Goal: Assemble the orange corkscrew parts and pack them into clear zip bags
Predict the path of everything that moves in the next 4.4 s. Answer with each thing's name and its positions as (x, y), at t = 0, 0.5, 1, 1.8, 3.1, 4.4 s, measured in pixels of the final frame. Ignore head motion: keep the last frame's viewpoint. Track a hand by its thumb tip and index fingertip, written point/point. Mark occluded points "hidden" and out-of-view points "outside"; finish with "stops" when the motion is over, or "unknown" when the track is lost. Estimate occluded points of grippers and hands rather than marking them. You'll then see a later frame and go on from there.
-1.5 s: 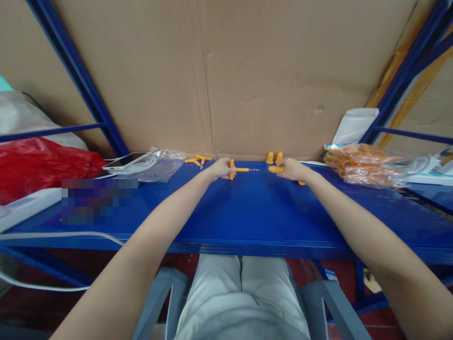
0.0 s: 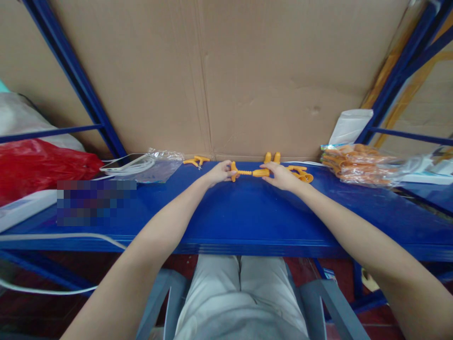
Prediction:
right hand: (263, 176)/(256, 168) (262, 175)/(259, 167) (262, 171)/(261, 169) (262, 168)/(264, 176) (261, 168)/(263, 174) (264, 165)/(267, 172)

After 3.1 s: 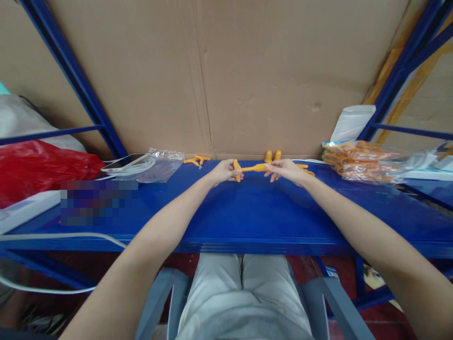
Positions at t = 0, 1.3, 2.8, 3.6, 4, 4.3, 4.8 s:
left hand: (243, 173)/(239, 169) (244, 170)/(241, 166) (245, 171)/(243, 167) (247, 171)/(243, 168) (245, 171)/(243, 168) (245, 170)/(241, 165) (241, 160)/(235, 159)
right hand: (261, 166)/(264, 172) (264, 163)/(268, 170) (268, 159)/(272, 171) (268, 159)/(275, 172) (269, 161)/(275, 174) (268, 162)/(274, 175) (266, 162)/(267, 177)

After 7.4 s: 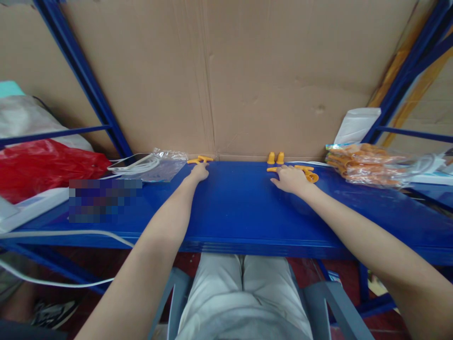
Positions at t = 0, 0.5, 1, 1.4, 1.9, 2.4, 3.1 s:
orange T-handle corkscrew: (195, 161) (194, 162) (198, 163) (203, 167) (211, 172) (220, 179) (238, 172)

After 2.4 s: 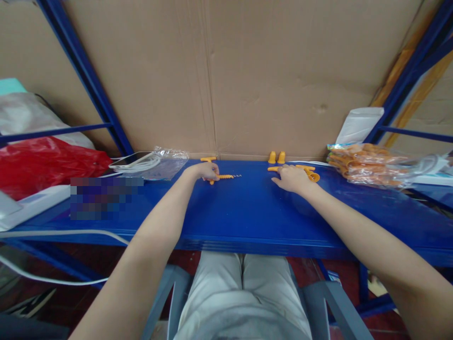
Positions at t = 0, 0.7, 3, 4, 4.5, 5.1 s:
orange T-handle corkscrew: (221, 178) (239, 171) (235, 167) (239, 167) (241, 169) (250, 172)
orange corkscrew sleeve: (282, 158) (282, 158) hidden (273, 163) (270, 167) (268, 170)
left hand: (216, 180)/(218, 178) (234, 171)/(235, 168) (233, 169)/(231, 168) (234, 169)/(233, 168) (236, 170)/(235, 170) (245, 173)/(243, 174)

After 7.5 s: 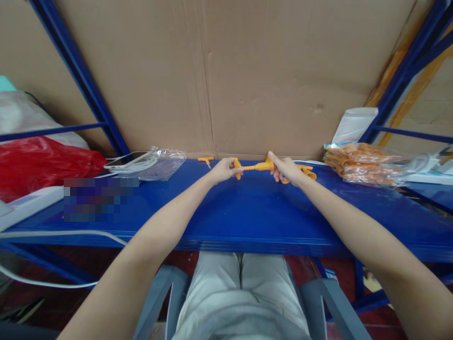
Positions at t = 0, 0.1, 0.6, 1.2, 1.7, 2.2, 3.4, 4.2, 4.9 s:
right hand: (267, 150)/(270, 171) (267, 150)/(270, 170) (266, 157)/(264, 162) (265, 159)/(265, 168) (263, 160)/(268, 174) (266, 154)/(269, 173) (265, 152)/(266, 170) (259, 164)/(265, 173) (263, 156)/(263, 166)

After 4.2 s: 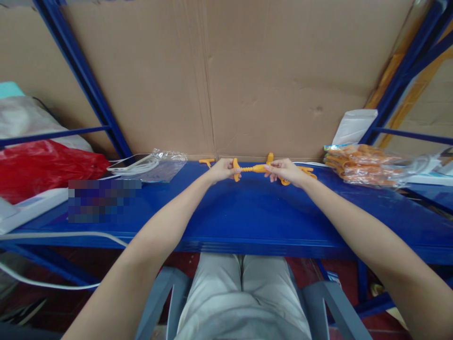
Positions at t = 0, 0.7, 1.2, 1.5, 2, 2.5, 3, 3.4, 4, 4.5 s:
right hand: (260, 166)/(265, 175) (264, 158)/(263, 168) (262, 173)/(262, 167) (265, 172)/(264, 168) (264, 169)/(264, 167) (264, 170)/(263, 170) (264, 168)/(262, 166) (255, 171)/(256, 165) (257, 172)/(256, 171) (258, 176)/(259, 173)

